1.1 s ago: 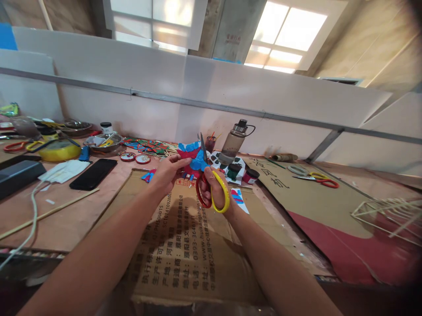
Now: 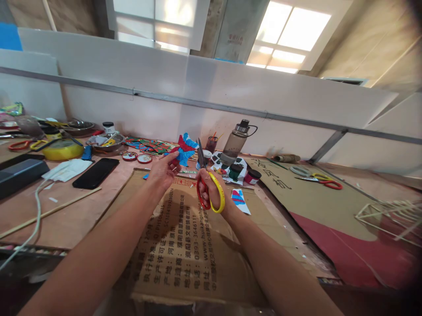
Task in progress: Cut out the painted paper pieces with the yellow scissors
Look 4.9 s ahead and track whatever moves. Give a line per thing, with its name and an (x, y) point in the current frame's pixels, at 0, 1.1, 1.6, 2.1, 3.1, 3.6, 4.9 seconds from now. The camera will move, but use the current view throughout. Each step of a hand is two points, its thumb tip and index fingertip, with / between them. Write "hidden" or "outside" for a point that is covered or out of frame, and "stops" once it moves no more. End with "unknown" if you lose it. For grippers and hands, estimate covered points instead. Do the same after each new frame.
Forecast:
yellow and red handled scissors: (206, 178) hidden (200, 181) (198, 181) (201, 180) hidden (202, 179)
red and blue painted paper piece: (185, 149) (178, 152) (171, 148) (168, 148) (178, 151) stops
left hand: (179, 152)/(173, 153) (184, 148)/(174, 152) (175, 143)/(167, 146) (171, 143)/(163, 147) (186, 149)/(175, 150) stops

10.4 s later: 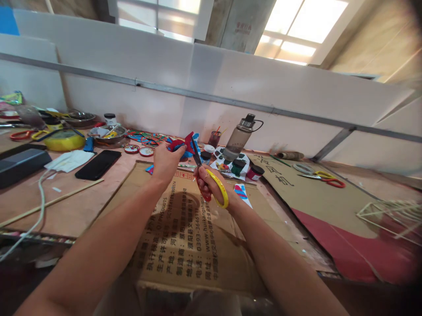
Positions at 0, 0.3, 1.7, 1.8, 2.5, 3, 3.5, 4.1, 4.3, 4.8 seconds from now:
red and blue painted paper piece: (186, 146) (186, 146) (186, 146) (185, 147) (185, 148) (185, 148) (188, 155) (182, 155) stops
right hand: (198, 166)/(196, 175) (198, 166)/(196, 176) (196, 167)/(197, 177) (196, 167)/(197, 177) (197, 166)/(197, 177) (195, 169)/(192, 175) (194, 171)/(193, 172) (197, 179)/(196, 177) stops

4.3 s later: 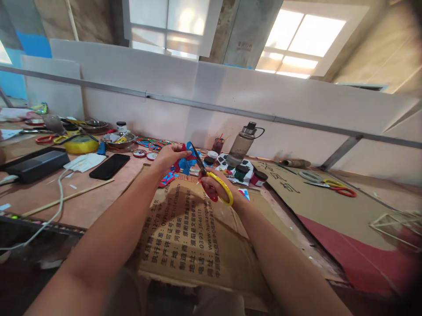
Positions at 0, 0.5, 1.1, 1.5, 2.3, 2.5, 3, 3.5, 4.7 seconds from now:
red and blue painted paper piece: (186, 158) (187, 157) (193, 160) (195, 160) (196, 160) (193, 158) (188, 156) (187, 155) (195, 160)

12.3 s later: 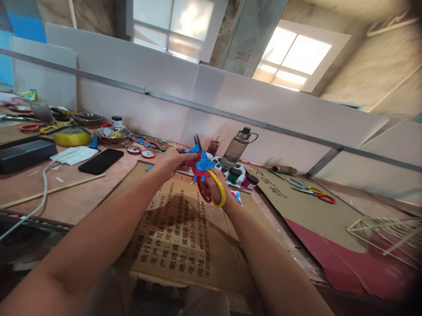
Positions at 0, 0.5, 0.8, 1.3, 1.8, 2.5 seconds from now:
yellow and red handled scissors: hidden (207, 175) (209, 173) (217, 166) (215, 167) (219, 166)
red and blue painted paper piece: (200, 163) (199, 163) (198, 162) (196, 164) (199, 176) (199, 164)
left hand: (204, 156)/(197, 156) (203, 156)/(196, 156) (202, 155)/(195, 156) (204, 161)/(196, 160) (209, 178)/(200, 172) (201, 158)/(192, 154)

